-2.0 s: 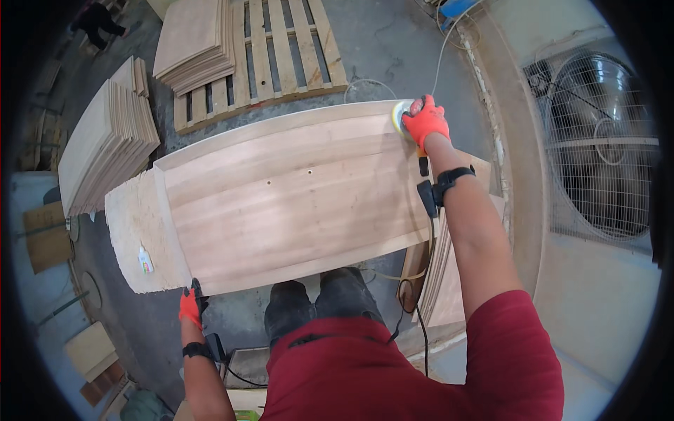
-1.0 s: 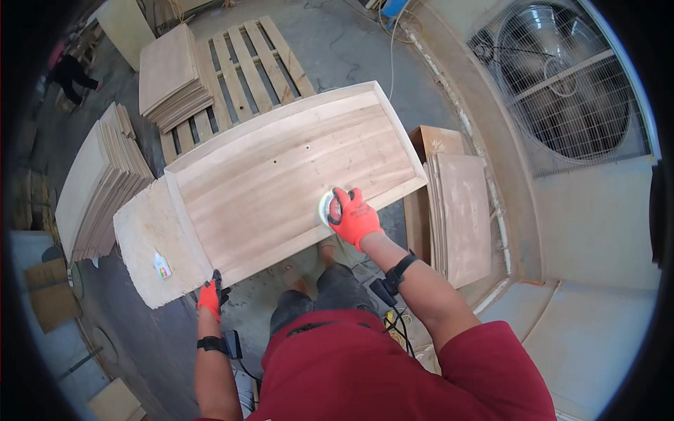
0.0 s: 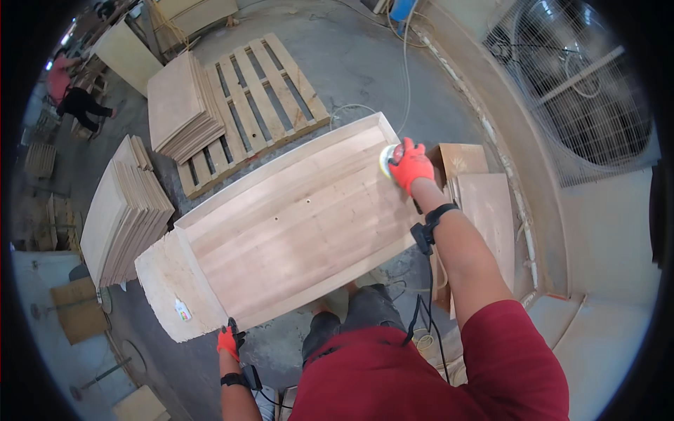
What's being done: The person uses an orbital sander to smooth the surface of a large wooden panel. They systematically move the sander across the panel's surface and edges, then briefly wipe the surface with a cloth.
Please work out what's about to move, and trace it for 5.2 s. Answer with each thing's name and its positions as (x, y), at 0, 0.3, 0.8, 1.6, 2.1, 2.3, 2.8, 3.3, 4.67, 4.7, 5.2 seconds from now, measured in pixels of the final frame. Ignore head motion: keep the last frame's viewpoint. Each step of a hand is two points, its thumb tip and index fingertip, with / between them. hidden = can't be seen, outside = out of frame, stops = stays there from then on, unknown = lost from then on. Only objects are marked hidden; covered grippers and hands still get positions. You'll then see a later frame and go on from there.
orbital sander with yellow pad: (394, 160) (363, 132) (274, 220) (428, 220) (388, 117) (397, 139) (439, 235) (438, 221) (380, 128) (380, 128) (392, 143)
left hand: (228, 317)/(228, 322) (228, 324)/(228, 327) (228, 324)/(222, 328) (309, 226)/(286, 214) (338, 198)/(315, 188) (330, 207)/(307, 194) (317, 196)/(295, 185) (317, 201)/(295, 189) (330, 216)/(308, 197) stops
right hand: (390, 164)/(403, 143) (357, 136)/(368, 119) (271, 232)/(262, 216) (429, 231)/(433, 203) (390, 111)/(388, 106) (401, 133)/(396, 133) (443, 236)/(438, 216) (445, 235)/(446, 206) (392, 126)/(388, 116) (392, 127)/(389, 115) (397, 136)/(386, 134)

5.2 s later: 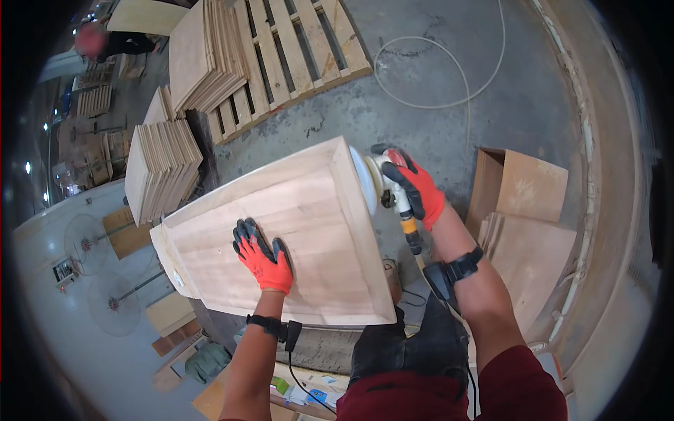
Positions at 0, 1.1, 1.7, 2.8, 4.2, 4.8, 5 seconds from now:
orbital sander with yellow pad: (379, 177) (400, 245) (410, 282) (374, 316) (308, 319) (247, 318) (231, 314)
left hand: (275, 248)/(252, 231) (271, 238)/(247, 221) (278, 227)/(250, 212) (280, 217)/(254, 197) (250, 262)/(249, 248) (224, 267)/(225, 258) (222, 269)/(221, 261)
right hand: (386, 170)/(380, 152) (396, 236)/(396, 216) (408, 278)/(414, 254) (362, 331)/(369, 312) (300, 322)/(329, 322) (242, 320)/(262, 321) (226, 316)/(245, 317)

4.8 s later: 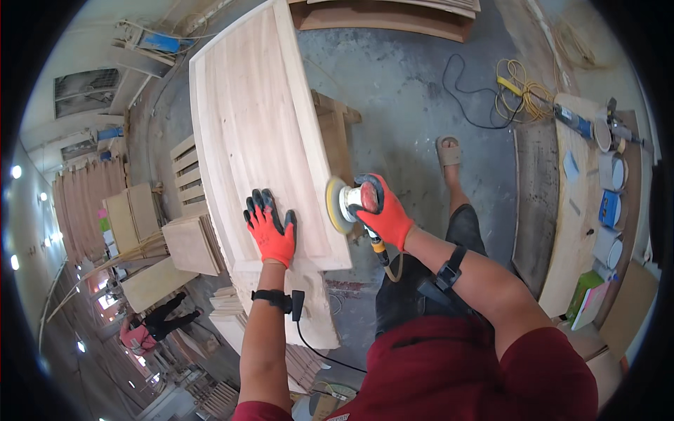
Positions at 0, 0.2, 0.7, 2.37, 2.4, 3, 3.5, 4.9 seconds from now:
orbital sander with yellow pad: (351, 202) (361, 249) (362, 250) (319, 194) (321, 190) (342, 166) (349, 150) (302, 79)
left hand: (289, 219)/(267, 200) (290, 225)/(267, 207) (289, 225)/(265, 208) (299, 227)/(274, 208) (299, 228)/(275, 209) (300, 233)/(278, 211) (300, 232)/(277, 211) (274, 129)/(253, 113)
right hand: (356, 215)/(363, 179) (364, 263)/(373, 226) (364, 273)/(370, 237) (332, 208)/(341, 166) (330, 205)/(339, 162) (341, 175)/(357, 142) (347, 135)/(346, 134) (308, 89)/(318, 55)

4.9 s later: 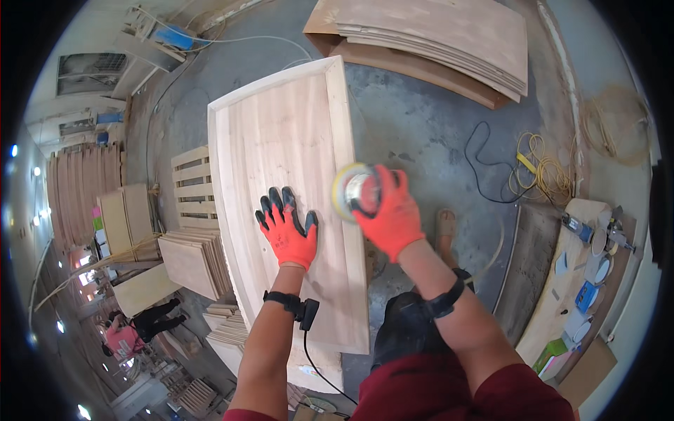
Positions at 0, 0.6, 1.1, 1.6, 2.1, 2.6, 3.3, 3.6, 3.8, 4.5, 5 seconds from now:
orbital sander with yellow pad: (357, 192) (338, 154) (376, 131) (374, 100) (348, 66) (354, 79) (322, 112) (336, 109) (337, 77) (349, 27) (355, 29)
large framed wooden panel: (286, 200) (286, 200) (286, 200) (286, 200) (286, 200) (286, 200) (286, 200) (311, 203) (307, 202) (238, 203) (191, 290)
left hand: (311, 220)/(289, 197) (312, 230)/(290, 206) (313, 230)/(292, 207) (314, 229)/(292, 202) (315, 228)/(291, 197) (318, 229)/(295, 202) (308, 212)/(283, 197) (243, 197)/(225, 202) (243, 191)/(228, 199) (177, 241)/(182, 251) (202, 415)/(204, 392)
right hand: (361, 204)/(379, 167) (345, 176)/(353, 133) (375, 121)/(383, 114) (373, 86)/(370, 87) (351, 67)/(371, 40) (359, 89)/(365, 58) (333, 120)/(313, 92) (351, 122)/(326, 91) (353, 88)/(330, 56) (359, 24)/(329, 7) (359, 29)/(332, 19)

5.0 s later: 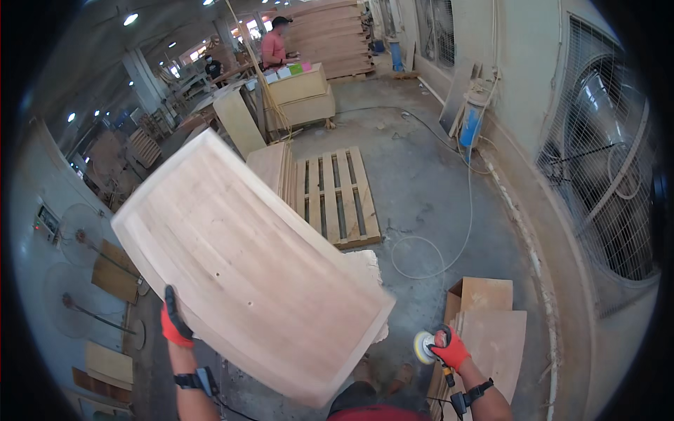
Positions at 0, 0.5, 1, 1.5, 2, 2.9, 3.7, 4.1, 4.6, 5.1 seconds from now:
orbital sander with yellow pad: (432, 345) (434, 349) (423, 330) (402, 304) (400, 302) (406, 367) (388, 253) (397, 262) (393, 253) (397, 264)
large framed wooden panel: (242, 268) (312, 307) stops
left hand: (167, 291)/(178, 281) (260, 343)/(271, 340) (285, 312)/(284, 312) (331, 305)/(316, 289) (328, 310)/(314, 293) (333, 294)/(317, 277) (334, 301)/(318, 288) stops
right hand: (429, 350)/(445, 326) (434, 352)/(447, 328) (425, 327)/(433, 317) (405, 298)/(406, 297) (402, 299)/(406, 292) (409, 366)/(422, 352) (390, 259)/(402, 238) (404, 251)/(398, 253) (396, 255)/(402, 242) (398, 266)/(407, 252)

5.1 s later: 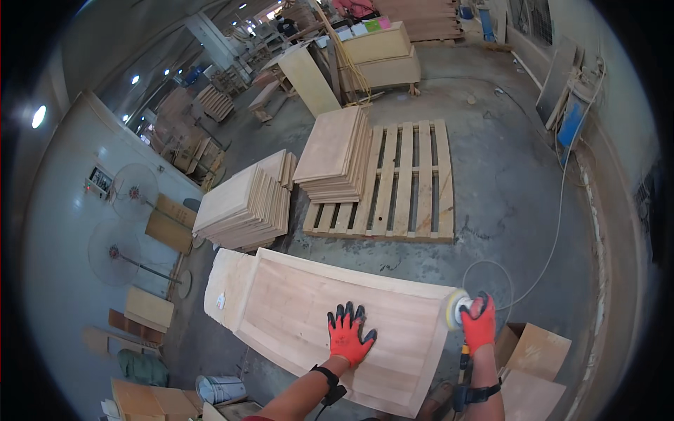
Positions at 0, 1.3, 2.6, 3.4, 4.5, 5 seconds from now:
orbital sander with yellow pad: (460, 309) (446, 346) (438, 374) (428, 406) outside (409, 420)
left hand: (373, 336)/(359, 316) (361, 335)/(353, 311) (360, 327)/(348, 307) (369, 323)/(357, 303) (336, 270)/(337, 250) (317, 311)/(327, 297)
right hand: (460, 313)/(478, 295) (452, 332)/(444, 324) (442, 375)/(455, 362) (437, 397)/(435, 390) outside outside

